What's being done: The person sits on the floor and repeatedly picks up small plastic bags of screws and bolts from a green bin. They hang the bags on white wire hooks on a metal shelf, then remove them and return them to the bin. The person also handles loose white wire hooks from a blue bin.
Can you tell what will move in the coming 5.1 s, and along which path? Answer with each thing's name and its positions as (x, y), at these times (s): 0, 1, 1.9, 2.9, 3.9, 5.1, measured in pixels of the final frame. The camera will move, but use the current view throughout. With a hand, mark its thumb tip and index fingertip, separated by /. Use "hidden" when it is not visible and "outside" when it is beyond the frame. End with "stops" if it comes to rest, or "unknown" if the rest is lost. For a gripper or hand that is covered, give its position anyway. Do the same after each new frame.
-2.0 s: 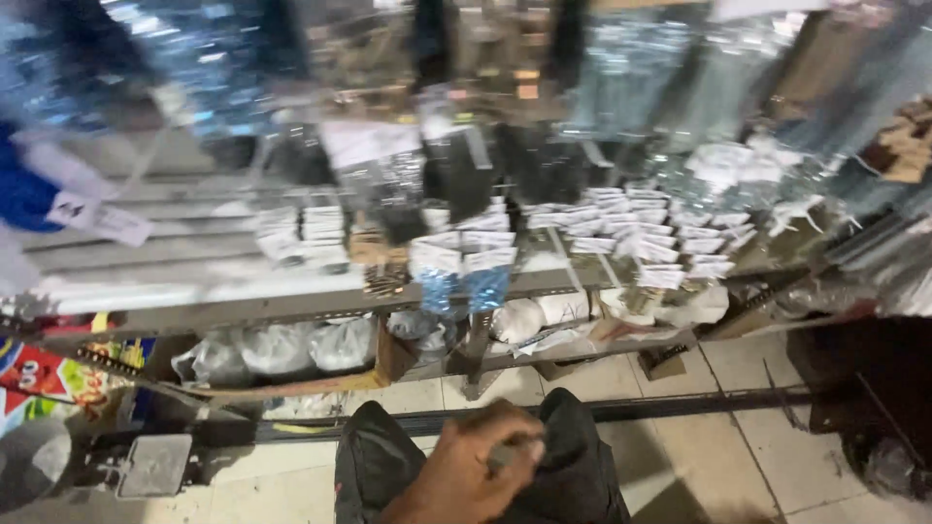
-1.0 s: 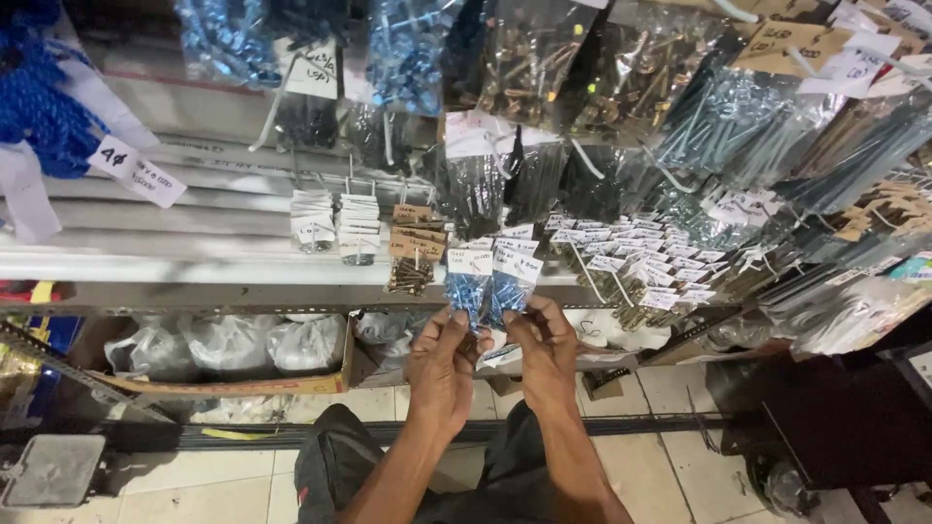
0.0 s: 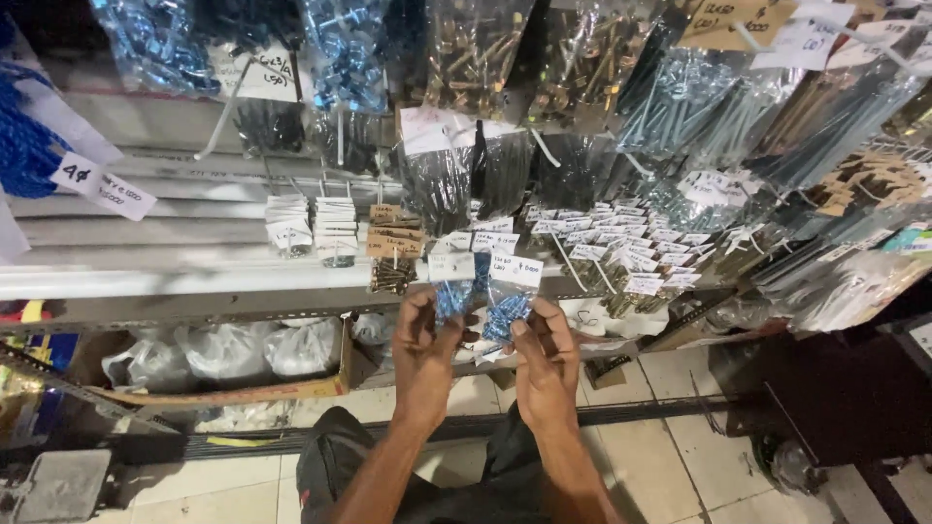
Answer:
small bag of blue screws with white label: (451, 285) (697, 341) outside outside hidden hidden
small bag of blue screws with white label: (508, 298) (749, 382) outside outside hidden hidden
left hand: (460, 319)/(448, 303) (705, 373)/(684, 350) outside outside (697, 523)/(714, 508) (481, 312)/(470, 322)
right hand: (517, 330)/(529, 303) (741, 406)/(737, 362) outside outside outside (511, 307)/(525, 294)

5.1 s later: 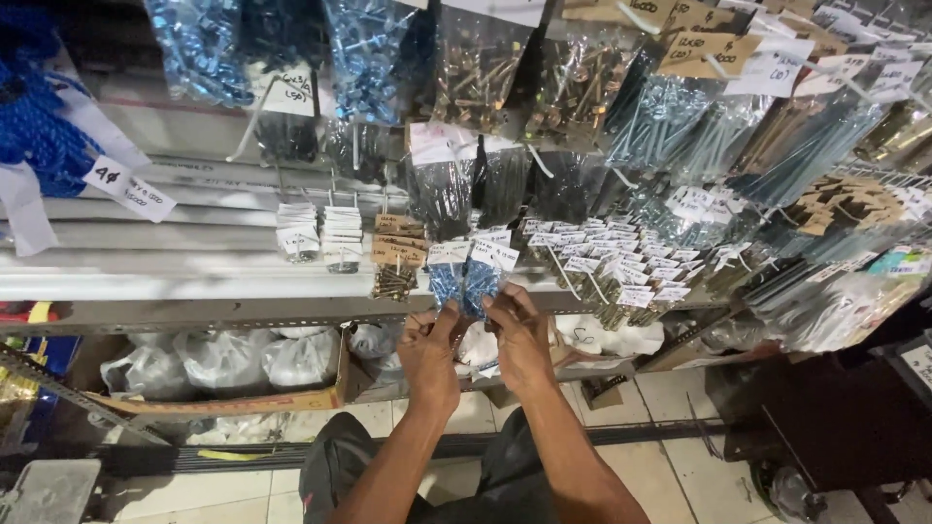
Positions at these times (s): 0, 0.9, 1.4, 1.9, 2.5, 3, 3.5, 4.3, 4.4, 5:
small bag of blue screws with white label: (446, 277) (448, 302) (499, 331) (611, 429) outside outside outside outside outside outside
small bag of blue screws with white label: (485, 277) (496, 336) (527, 355) outside outside outside outside outside stops
left hand: (454, 306)/(444, 316) (441, 306)/(447, 298) (484, 334)/(486, 337) (597, 423)/(599, 423) outside outside outside outside outside outside
right hand: (484, 301)/(498, 289) (503, 352)/(505, 340) (534, 373)/(531, 355) (745, 494)/(728, 487) outside outside outside outside outside outside

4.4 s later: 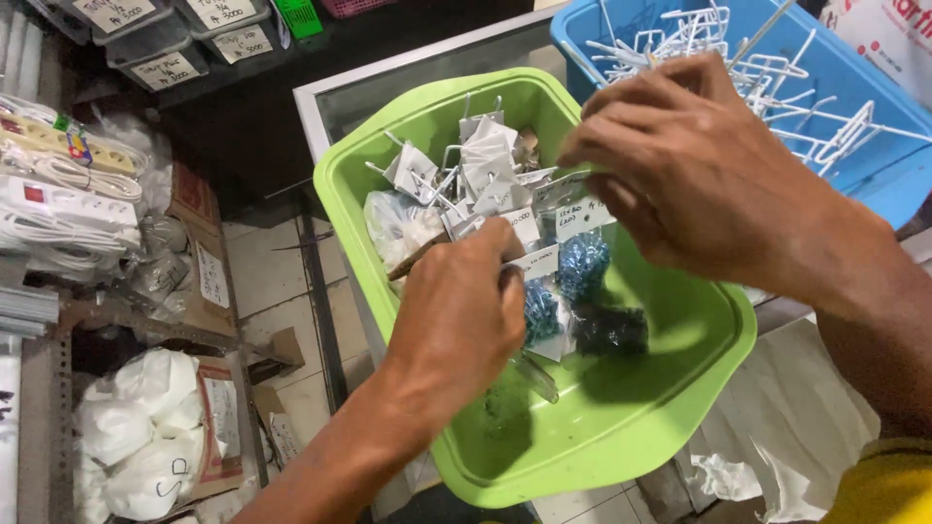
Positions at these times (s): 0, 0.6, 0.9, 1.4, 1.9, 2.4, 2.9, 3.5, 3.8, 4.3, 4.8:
small bag of blue screws with white label: (536, 294) (559, 278) stops
left hand: (509, 282)/(524, 276) (400, 378)/(393, 382) outside outside outside outside outside outside outside outside outside
right hand: (593, 190)/(564, 165) (576, 380)/(536, 354) (441, 485)/(402, 489) outside outside outside outside outside outside outside outside

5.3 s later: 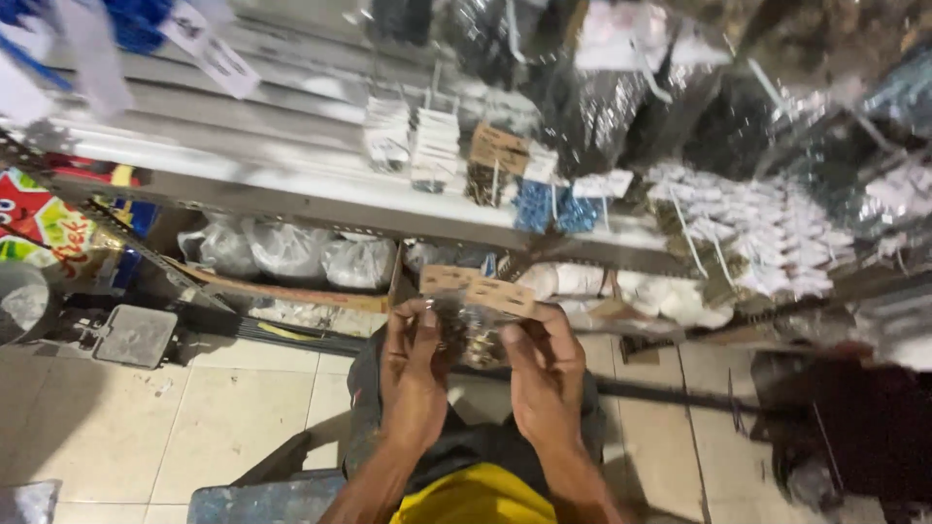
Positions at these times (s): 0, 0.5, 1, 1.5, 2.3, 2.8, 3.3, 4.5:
small bag of brass screws with brown label: (446, 309) (490, 342) (531, 372) (479, 265) (576, 270) (661, 401) (713, 481) outside
small bag of brass screws with brown label: (494, 319) (516, 356) (578, 398) (666, 304) (697, 401) (910, 514) outside outside
left hand: (435, 321)/(429, 315) (488, 367)/(489, 367) (536, 377)/(526, 372) (488, 281)/(477, 262) (564, 361)/(573, 331) unknown
right hand: (511, 334)/(515, 320) (518, 385)/(512, 351) (569, 409)/(573, 391) (653, 346)/(655, 273) (712, 462)/(675, 359) outside/(903, 509) outside outside

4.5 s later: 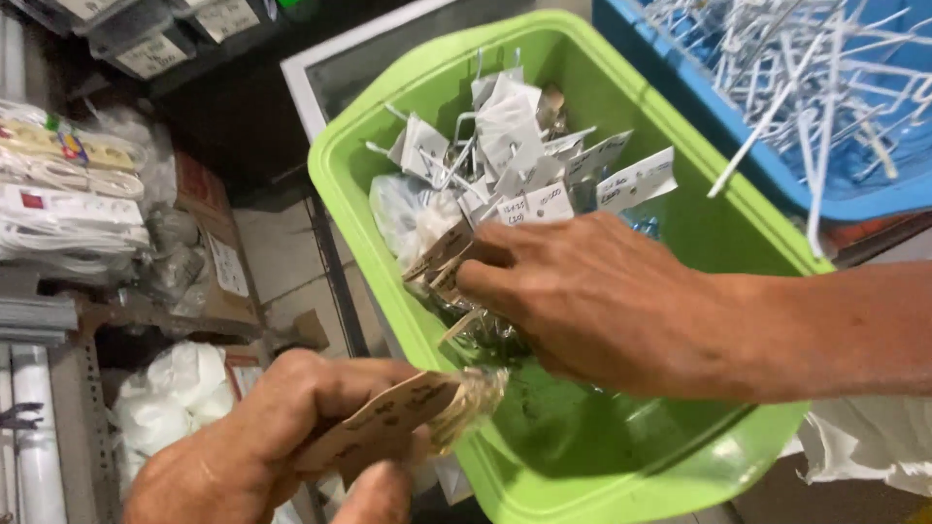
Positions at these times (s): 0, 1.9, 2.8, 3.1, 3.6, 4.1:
left hand: (401, 453)/(445, 405) outside outside outside outside outside
right hand: (521, 290)/(492, 292) (545, 435)/(537, 433) outside outside outside outside

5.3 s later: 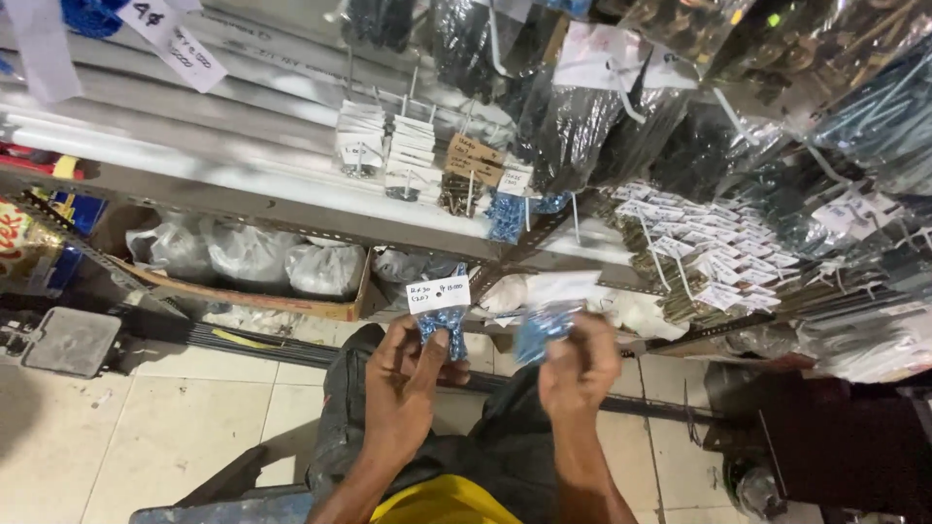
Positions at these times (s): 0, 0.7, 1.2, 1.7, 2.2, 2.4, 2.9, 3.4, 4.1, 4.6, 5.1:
small bag of blue screws with white label: (440, 313) (499, 348) (494, 367) outside outside outside outside outside outside outside hidden
small bag of blue screws with white label: (549, 317) (528, 343) (632, 388) outside outside outside outside outside outside outside hidden
left hand: (445, 336)/(437, 341) (520, 364)/(515, 337) (488, 380)/(492, 362) outside outside outside outside outside outside outside outside
right hand: (551, 339)/(561, 316) (539, 376)/(528, 352) (643, 416)/(652, 396) outside outside outside outside outside outside outside outside

